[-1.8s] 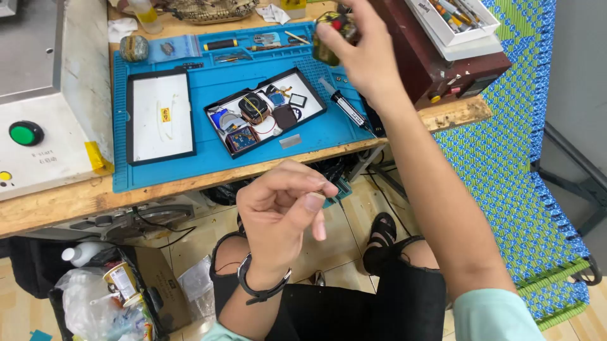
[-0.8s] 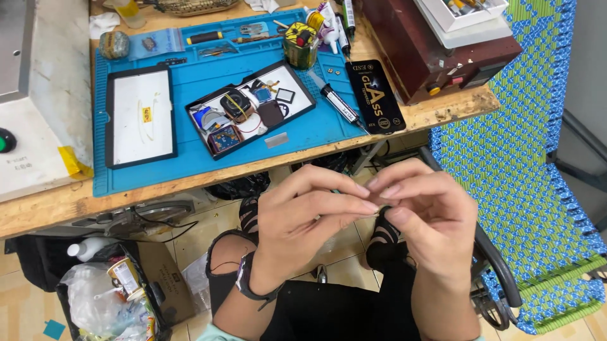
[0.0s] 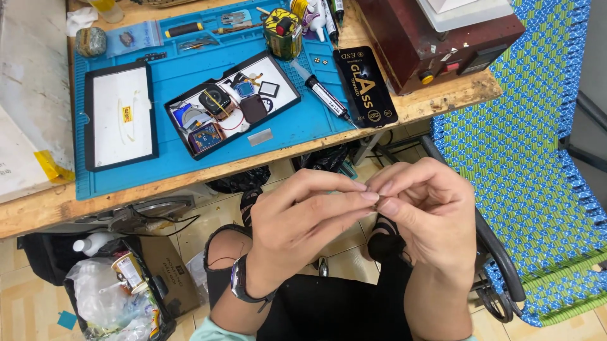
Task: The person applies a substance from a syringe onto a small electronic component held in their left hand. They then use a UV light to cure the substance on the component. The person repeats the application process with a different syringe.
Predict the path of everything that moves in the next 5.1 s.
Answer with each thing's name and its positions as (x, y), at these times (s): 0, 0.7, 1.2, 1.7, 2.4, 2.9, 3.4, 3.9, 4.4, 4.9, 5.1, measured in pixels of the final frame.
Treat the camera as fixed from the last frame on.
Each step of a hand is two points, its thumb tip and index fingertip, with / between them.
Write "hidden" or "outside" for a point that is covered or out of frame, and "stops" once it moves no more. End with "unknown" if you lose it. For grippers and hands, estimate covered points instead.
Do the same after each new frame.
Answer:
black syringe with white label: (324, 94) (317, 88) (430, 118) (507, 193) (506, 218) (508, 219) (507, 220) (508, 223) stops
tiny ring-shaped electronic component: (377, 202) (325, 211) (328, 200) (391, 185) (388, 210) stops
left hand: (365, 210)/(371, 197) (324, 218)/(314, 211) (332, 210)/(317, 205) (395, 192)/(378, 187) (392, 221)/(377, 210) stops
right hand: (381, 204)/(393, 194) (323, 112)/(331, 84) (425, 142)/(406, 129) (474, 204)/(586, 194) (482, 234)/(591, 223) (483, 224)/(593, 225) (480, 223)/(596, 229) (484, 224)/(599, 235) (485, 225)/(603, 236) (479, 229)/(601, 237) (483, 230)/(600, 244)

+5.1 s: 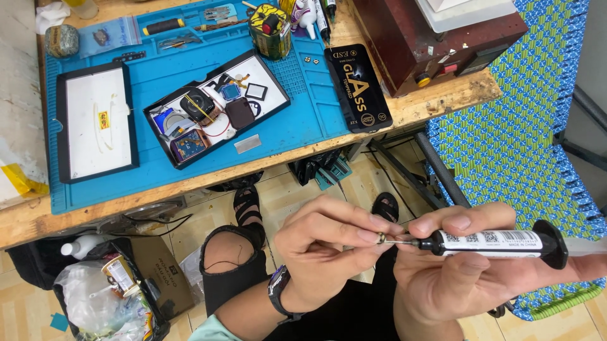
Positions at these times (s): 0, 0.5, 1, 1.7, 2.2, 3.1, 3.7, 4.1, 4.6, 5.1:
black syringe with white label: (505, 243) (506, 246) (505, 246) (505, 247) (506, 248) (507, 249) stops
right hand: (478, 251)/(598, 263) (481, 257)/(597, 264) (479, 255)/(595, 265) (482, 259)/(595, 268) (481, 259)/(592, 269) (477, 262)/(591, 275) (481, 266)/(593, 271) (483, 266)/(602, 275) (482, 271)/(592, 282) (482, 270)/(589, 280)

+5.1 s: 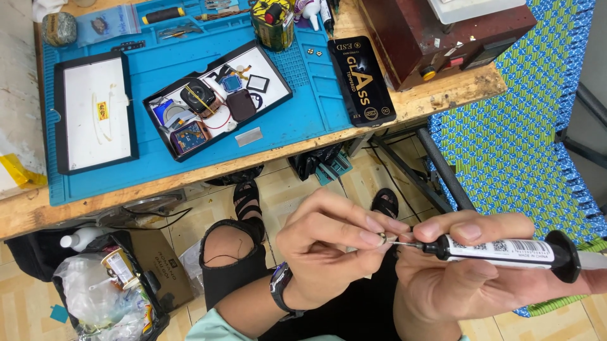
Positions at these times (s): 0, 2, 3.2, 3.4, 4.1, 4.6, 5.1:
black syringe with white label: (512, 252) (514, 259) (514, 258) (514, 260) (515, 263) (535, 251) (531, 230)
right hand: (487, 267)/(594, 278) (492, 271)/(557, 261) (493, 272)/(570, 269) (490, 275)/(567, 271) (508, 292)/(577, 273) (565, 287)/(522, 245) (516, 245)/outside

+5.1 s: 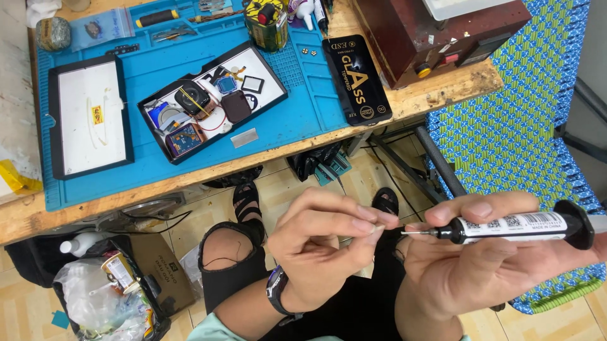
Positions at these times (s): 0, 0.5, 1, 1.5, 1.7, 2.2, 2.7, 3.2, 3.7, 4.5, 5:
black syringe with white label: (525, 226) (526, 214) (535, 237) (540, 269) (542, 271) (516, 277) (515, 281) (539, 270) (449, 275) (441, 264) (439, 264)
tiny ring-shaped electronic component: (376, 226) (381, 216) (384, 228) (386, 238) (386, 241) (371, 251) (362, 256) (392, 231) (398, 235) stops
left hand: (382, 230)/(365, 231) (383, 218)/(377, 214) (391, 234)/(374, 230) (389, 234)/(373, 239) (392, 235)/(373, 241) (386, 259)/(361, 255) (377, 265)/(349, 258) (405, 234)/(378, 243) (411, 235)/(388, 246) stops
right hand: (508, 242)/(602, 231) (514, 227)/(601, 219) (516, 259)/outside (549, 309)/(508, 249) (548, 319)/(502, 251) (554, 327)/(484, 261) (551, 308)/(481, 267) outside/(587, 298) (472, 302)/(492, 308) (548, 299)/(516, 317) (511, 292)/(515, 317)

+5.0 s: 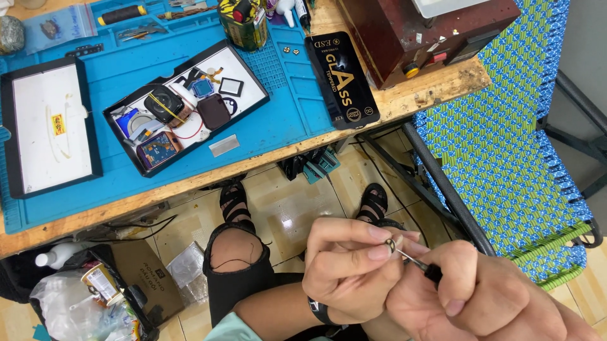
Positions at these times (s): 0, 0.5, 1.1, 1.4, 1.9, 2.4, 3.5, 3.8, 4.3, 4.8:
left hand: (402, 251)/(381, 259) (403, 248)/(383, 258) (404, 247)/(385, 259) (404, 248)/(384, 259) (404, 247)/(383, 258) (403, 248)/(383, 258) (405, 247)/(378, 259) (403, 239)/(377, 258) (401, 237)/(377, 259) (404, 241)/(378, 258)
right hand: (509, 304)/(513, 328) (488, 303)/(513, 325) (485, 305)/(511, 326) (487, 308)/(517, 330) (473, 306)/(509, 333) (499, 304)/(523, 335) (469, 312)/(515, 324) (476, 324)/(507, 318) (466, 316)/(496, 321) (472, 313)/(503, 325)

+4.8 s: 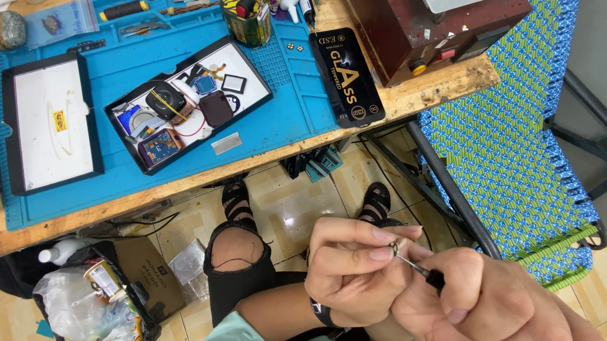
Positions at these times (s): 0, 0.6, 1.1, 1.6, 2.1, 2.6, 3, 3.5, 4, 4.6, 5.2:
left hand: (407, 243)/(381, 260) (405, 251)/(379, 262) (409, 249)/(378, 261) (406, 252)/(379, 262) (404, 248)/(378, 259) (408, 267)/(378, 262) (405, 261)/(379, 262) (406, 262)/(381, 262) (408, 257)/(383, 264) (409, 249)/(382, 265) (411, 249)/(384, 264)
right hand: (476, 316)/(508, 329) (484, 314)/outside (465, 309)/(510, 320) (480, 313)/outside (483, 312)/outside (468, 324)/(503, 323) (464, 312)/(506, 331) (489, 302)/(516, 340) (469, 298)/(496, 326) (481, 305)/(511, 329) (487, 300)/(521, 336)

